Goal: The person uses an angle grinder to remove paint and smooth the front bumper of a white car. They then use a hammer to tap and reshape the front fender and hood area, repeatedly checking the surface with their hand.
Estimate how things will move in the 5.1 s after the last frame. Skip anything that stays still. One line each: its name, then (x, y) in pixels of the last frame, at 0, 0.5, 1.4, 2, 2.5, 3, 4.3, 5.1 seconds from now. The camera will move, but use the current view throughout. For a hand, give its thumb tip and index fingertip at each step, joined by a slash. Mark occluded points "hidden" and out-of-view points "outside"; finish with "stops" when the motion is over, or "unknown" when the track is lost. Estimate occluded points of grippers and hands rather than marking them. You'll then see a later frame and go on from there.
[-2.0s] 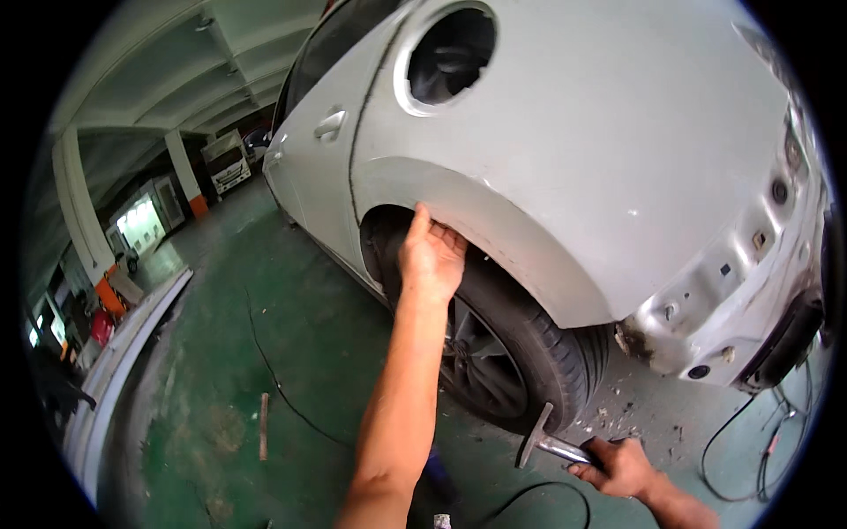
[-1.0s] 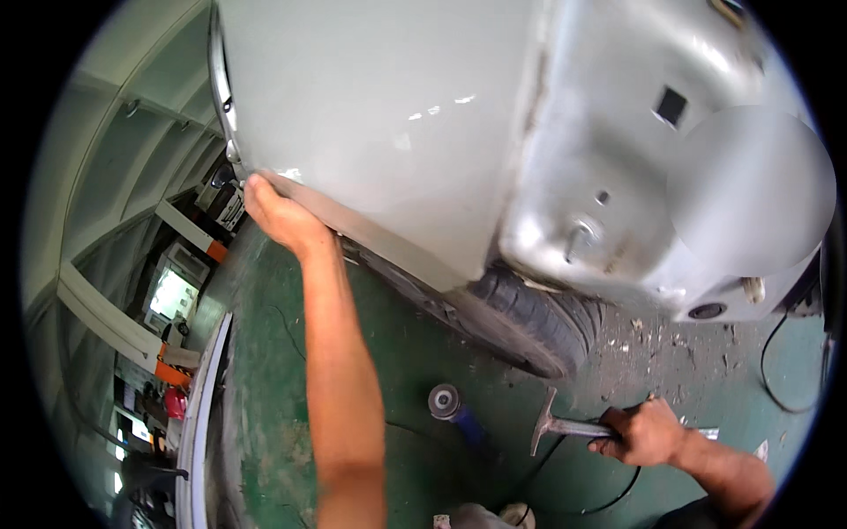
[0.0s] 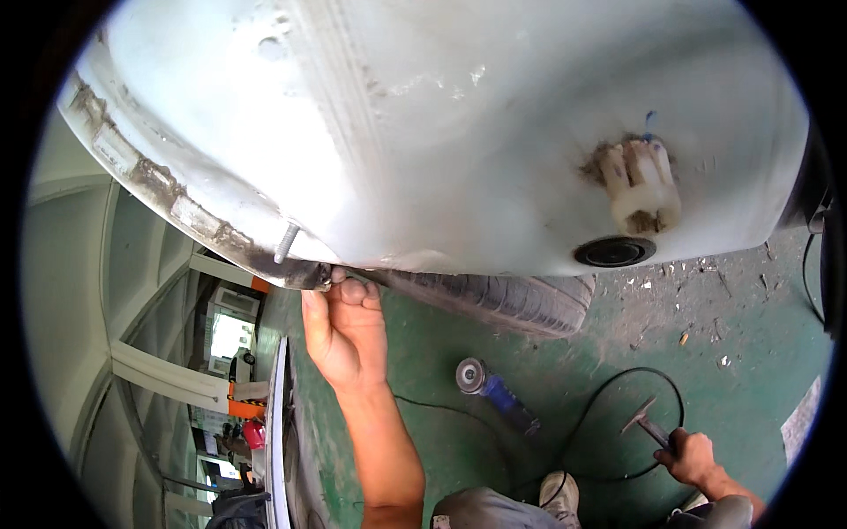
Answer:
metal body hammer: (655, 432) (656, 431) (664, 429) (678, 412) hidden hidden (279, 278) (274, 263)
lit cigarette: hidden hidden hidden hidden hidden (363, 468) (382, 444) (393, 422)
left hand: (303, 294)/(314, 273) (329, 274)/(268, 280) (425, 375)/(400, 362) outside outside/(340, 525) (396, 497)/(412, 486) (403, 469)/(386, 442) (411, 452)/(393, 423)
right hand: (658, 458)/(676, 450) (658, 459)/(675, 454) (665, 450)/(678, 445) (676, 438)/(688, 431) (679, 446)/(691, 437) (683, 441)/(694, 434) (290, 308)/(311, 285) (280, 288)/(306, 269)

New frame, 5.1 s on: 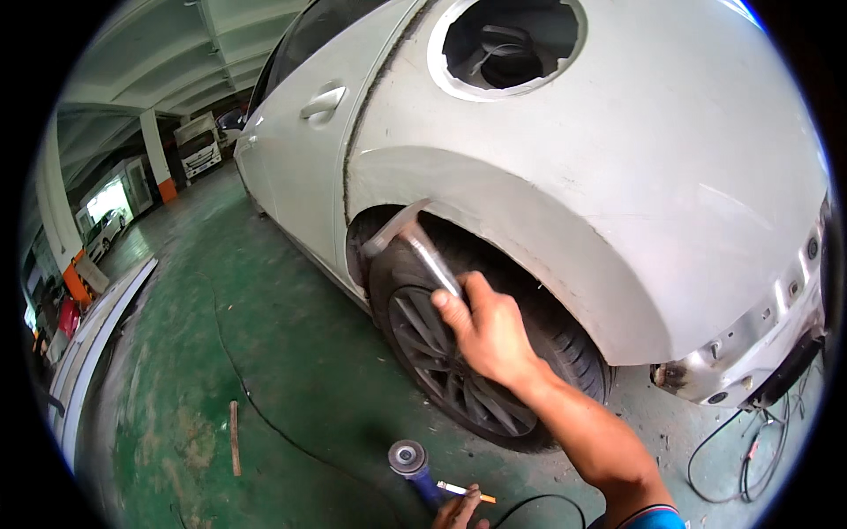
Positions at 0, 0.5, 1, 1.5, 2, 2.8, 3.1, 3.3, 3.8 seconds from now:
metal body hammer: (433, 261) (457, 308) (483, 403) (481, 297) (485, 293) (474, 270) (471, 252) (477, 250) (476, 410)
lit cigarette: (466, 492) (467, 495) (449, 514) (506, 520) (509, 514) (501, 509) (504, 508) (500, 506) (473, 523)
left hand: (483, 522)/(475, 493) (486, 524)/(476, 493) outside/(461, 514) outside/(524, 521) outside/(525, 513) outside/(516, 509) outside/(516, 509) outside/(513, 508) outside
right hand: (435, 296)/(458, 298) (463, 350)/(481, 336) (499, 430)/(510, 415) (489, 349)/(507, 337) (493, 343)/(510, 332) (478, 320)/(494, 314) (471, 303)/(494, 300) (480, 292)/(495, 296) (491, 441)/(505, 423)

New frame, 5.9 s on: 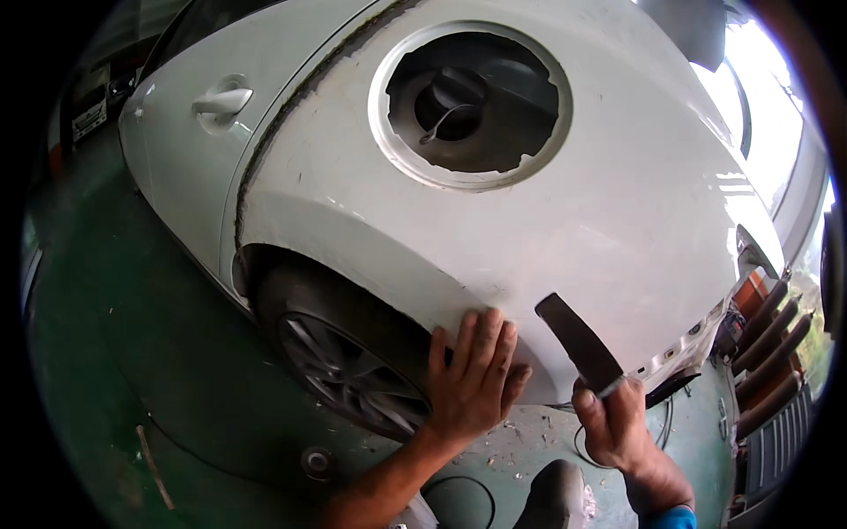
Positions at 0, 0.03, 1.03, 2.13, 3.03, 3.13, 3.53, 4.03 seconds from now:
metal body hammer: (589, 364) (586, 360) (560, 368) (469, 372) (610, 442) (624, 442) (586, 449) (622, 482)
left hand: (527, 365)/(505, 314) (526, 374)/(505, 325) (527, 374)/(513, 330) (512, 374)/(501, 344) (282, 168)/(248, 150) (332, 176)/(280, 153) (520, 366)/(495, 307) (592, 241)/(564, 148)
right hand: (569, 401)/(582, 363) (565, 397)/(578, 357) (550, 391)/(570, 365) (480, 402)/(507, 379) (604, 466)/(602, 442) (620, 462)/(611, 440) (586, 470)/(587, 446) (617, 503)/(625, 485)

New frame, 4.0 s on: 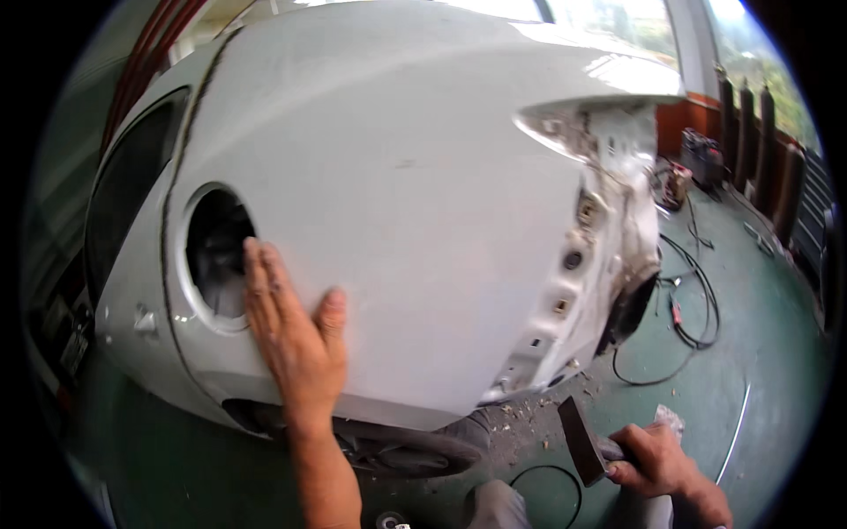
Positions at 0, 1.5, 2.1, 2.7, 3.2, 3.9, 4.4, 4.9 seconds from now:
metal body hammer: (602, 450) (616, 444) hidden hidden (684, 451) (715, 149) outside outside
left hand: (340, 292)/(266, 244) (433, 239)/(355, 187) (242, 136)/(195, 154) (371, 180)/(280, 184) (339, 116)/(259, 166) (334, 111)/(268, 183) (231, 125)/(192, 192) (319, 106)/(257, 176)
right hand: (600, 479)/(614, 448) (613, 459)/(619, 465) (601, 465)/(610, 471) (598, 452)/(608, 458) (706, 460)/(708, 461) (752, 123)/(746, 162) outside outside

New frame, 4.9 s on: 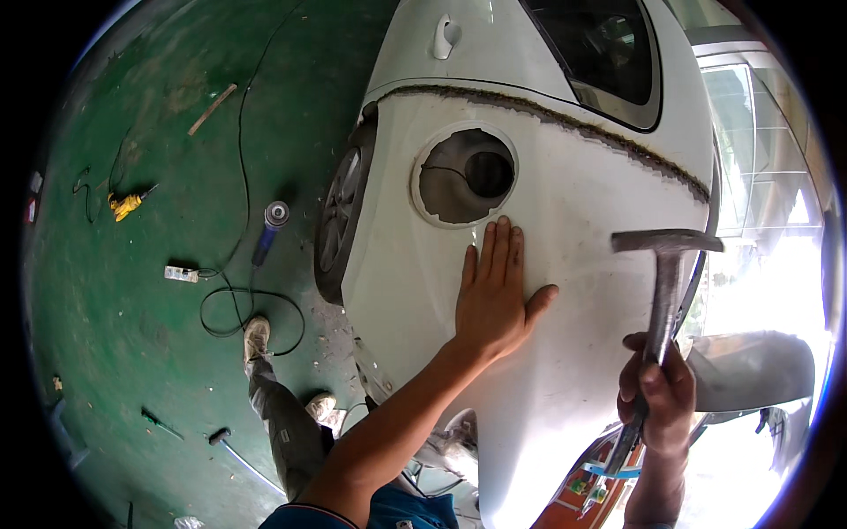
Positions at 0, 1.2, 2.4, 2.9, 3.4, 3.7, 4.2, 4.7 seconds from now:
metal body hammer: (663, 307) (540, 214) (515, 192) (534, 198) (514, 207) (521, 218) (659, 453) (612, 483)
right hand: (649, 363)/(630, 343) (573, 258)/(567, 208) (553, 230)/(547, 182) (571, 233)/(565, 194) (550, 243)/(551, 208) (558, 254)/(562, 222) (661, 483)/(637, 459) (615, 510)/(590, 491)

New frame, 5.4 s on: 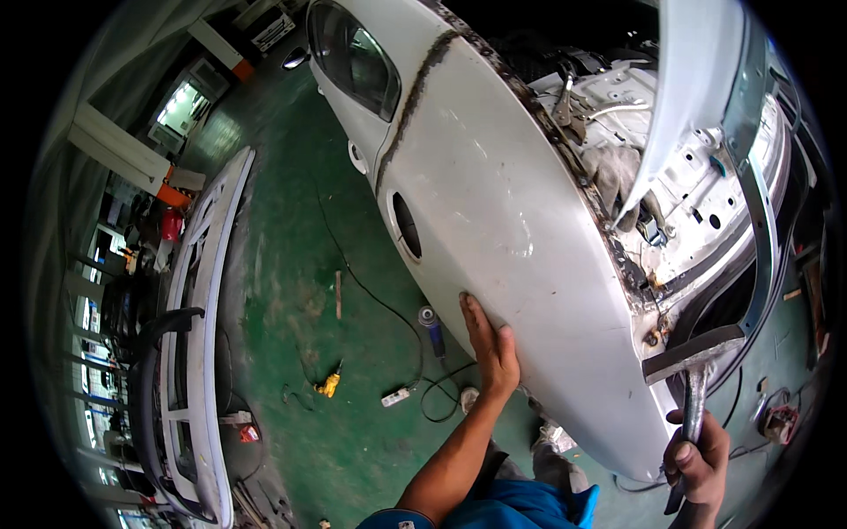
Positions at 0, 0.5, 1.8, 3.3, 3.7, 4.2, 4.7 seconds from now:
metal body hammer: (695, 397) (657, 395) (468, 317) (464, 314) (464, 339) (510, 403) (436, 312)
left hand: (508, 325)/(467, 295) (502, 308)/(463, 281) (507, 350)/(493, 314) (505, 346)/(489, 308) (500, 332)/(474, 293) (476, 281)/(447, 255) (475, 295)/(448, 269)
right hand: (680, 447)/(675, 418) (637, 447)/(643, 415) (466, 345)/(482, 333) (467, 349)/(481, 337) (459, 366)/(482, 356) (497, 425)/(518, 419) (442, 342)/(463, 334)

